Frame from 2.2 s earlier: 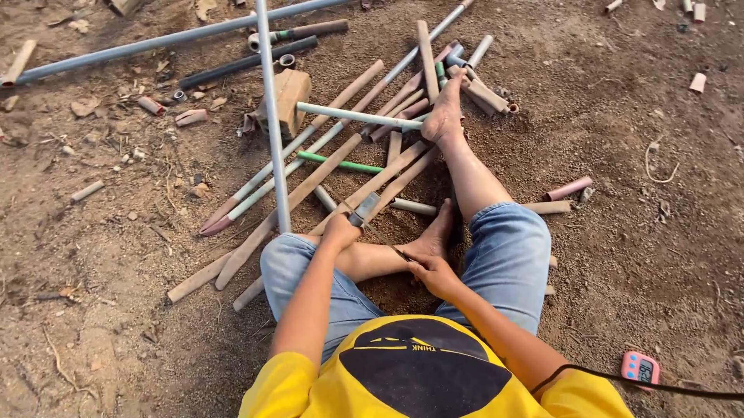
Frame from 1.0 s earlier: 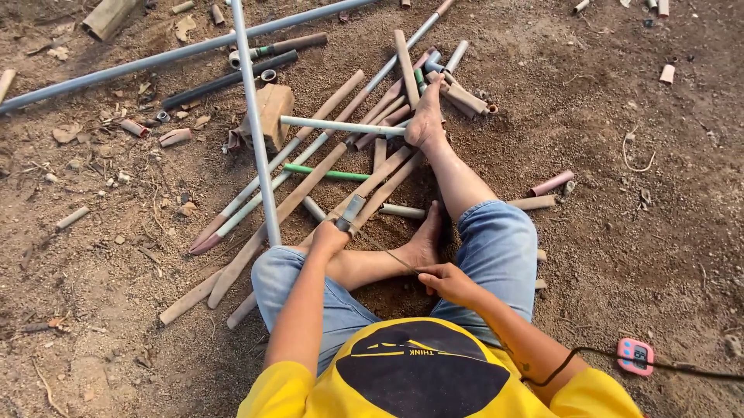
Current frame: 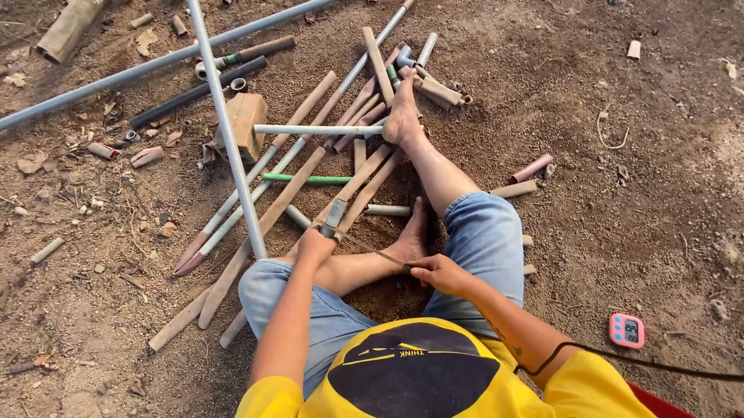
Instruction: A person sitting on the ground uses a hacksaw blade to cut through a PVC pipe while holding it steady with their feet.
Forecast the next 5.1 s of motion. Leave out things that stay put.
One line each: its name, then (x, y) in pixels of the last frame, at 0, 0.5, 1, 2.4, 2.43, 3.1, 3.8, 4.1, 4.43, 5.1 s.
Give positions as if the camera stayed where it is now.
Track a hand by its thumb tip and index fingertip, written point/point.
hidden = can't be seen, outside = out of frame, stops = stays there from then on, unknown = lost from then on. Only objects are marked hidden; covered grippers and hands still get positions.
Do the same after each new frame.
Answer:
short grey PVC pipe with fitting: (334, 217) (345, 221) (347, 223) (341, 218) (343, 219) (347, 220) (349, 219) (340, 215) stops
hacksaw blade: (374, 250) (366, 246) (362, 246) (370, 246) (370, 246) (357, 244) (364, 243) (371, 248) (360, 245) (370, 247)
right hand: (415, 269)/(408, 263) (397, 264)/(393, 263) (395, 267)/(387, 257) (409, 265)/(398, 258) (405, 263)/(395, 256) (382, 261)/(377, 251) (391, 265)/(385, 254) (406, 268)/(402, 260) (383, 262)/(377, 257) (410, 271)/(404, 262)

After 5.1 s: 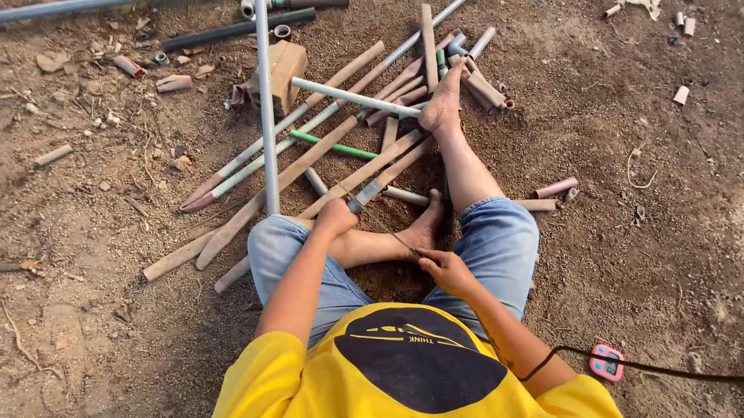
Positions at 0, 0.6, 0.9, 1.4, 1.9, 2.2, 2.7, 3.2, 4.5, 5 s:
short grey PVC pipe with fitting: (364, 195) (354, 193) (354, 190) (350, 188) (361, 198) (355, 192) (358, 197) (370, 205) (365, 203) (358, 199)
right hand: (423, 262)/(418, 252) (416, 256)/(407, 245) (414, 255)/(407, 243) (417, 251)/(409, 238) (400, 251)/(395, 240) (420, 259)/(410, 247) (416, 255)/(406, 244) (406, 254)/(397, 243) (410, 262)/(402, 248) (416, 266)/(407, 253)

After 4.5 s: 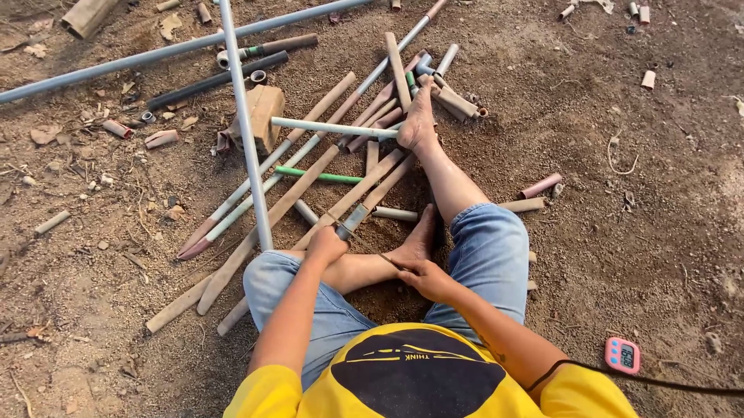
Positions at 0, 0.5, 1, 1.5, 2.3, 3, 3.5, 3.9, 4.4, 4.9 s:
right hand: (401, 274)/(393, 261) (409, 277)/(399, 266) (397, 267)/(388, 255) (385, 265)/(377, 252) (399, 277)/(390, 268) (395, 267)/(387, 258) (407, 279)/(400, 267) (382, 262)/(375, 250) (378, 262)/(372, 249) (397, 271)/(390, 260)

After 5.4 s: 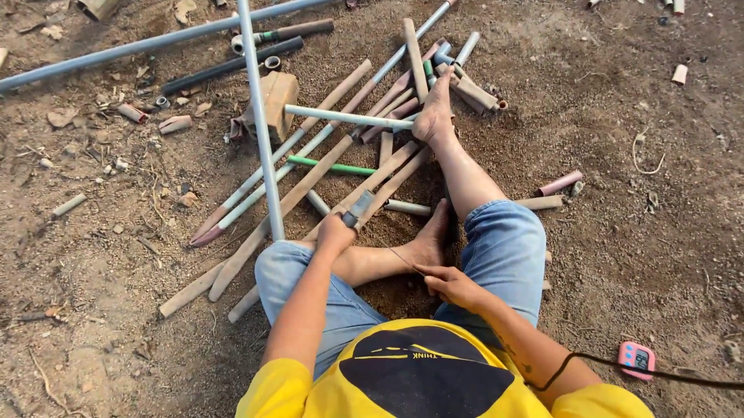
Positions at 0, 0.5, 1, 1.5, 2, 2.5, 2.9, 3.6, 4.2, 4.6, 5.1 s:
hacksaw blade: (389, 248) (382, 240) (376, 237) (388, 246) (393, 251) (378, 241) (388, 250) (382, 244) (380, 244) (393, 254) (382, 244)
right hand: (428, 278)/(417, 266) (410, 264)/(404, 255) (395, 255)/(391, 245) (422, 275)/(416, 265) (427, 278)/(419, 269) (400, 261)/(395, 252) (421, 276)/(414, 267) (406, 265)/(401, 259) (405, 263)/(402, 276) (425, 285)/(418, 276) (409, 273)/(403, 267)

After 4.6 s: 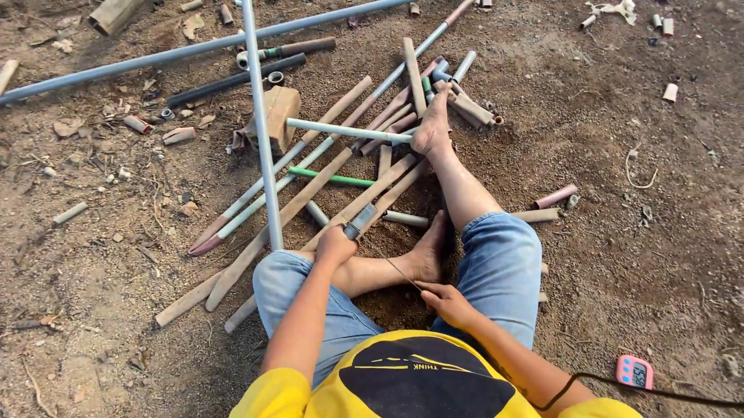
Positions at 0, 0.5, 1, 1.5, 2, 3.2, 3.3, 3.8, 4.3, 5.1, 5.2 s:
hacksaw blade: (391, 262) (380, 252) (379, 249) (384, 252) (379, 252) (383, 252) (384, 252) (380, 250) (388, 258) (381, 247) (380, 247)
right hand: (423, 292)/(416, 284) (407, 280)/(401, 275) (399, 271)/(394, 266) (417, 279)/(411, 269) (402, 273)/(396, 266) (416, 282)/(407, 272) (415, 279)/(409, 271) (407, 272)/(401, 270) (422, 285)/(414, 276) (399, 269)/(396, 276) (394, 266)/(390, 275)

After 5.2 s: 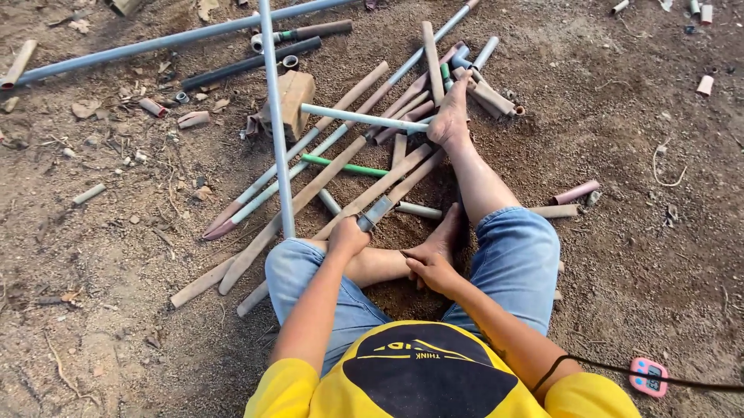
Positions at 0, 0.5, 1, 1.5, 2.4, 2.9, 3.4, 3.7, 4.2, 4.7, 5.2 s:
hacksaw blade: (391, 242) (390, 243) (398, 247) (404, 250) (393, 247) (399, 249) (393, 247) (392, 248) (387, 243) (385, 241) (395, 246)
right hand: (404, 260)/(400, 270) (422, 273)/(416, 263) (429, 274)/(424, 267) (437, 279)/(432, 272) (421, 268)/(426, 286) (438, 275)/(435, 267) (421, 266)/(420, 261) (419, 266)/(417, 262) (411, 271)/(402, 254) (410, 266)/(400, 251) (423, 267)/(417, 258)

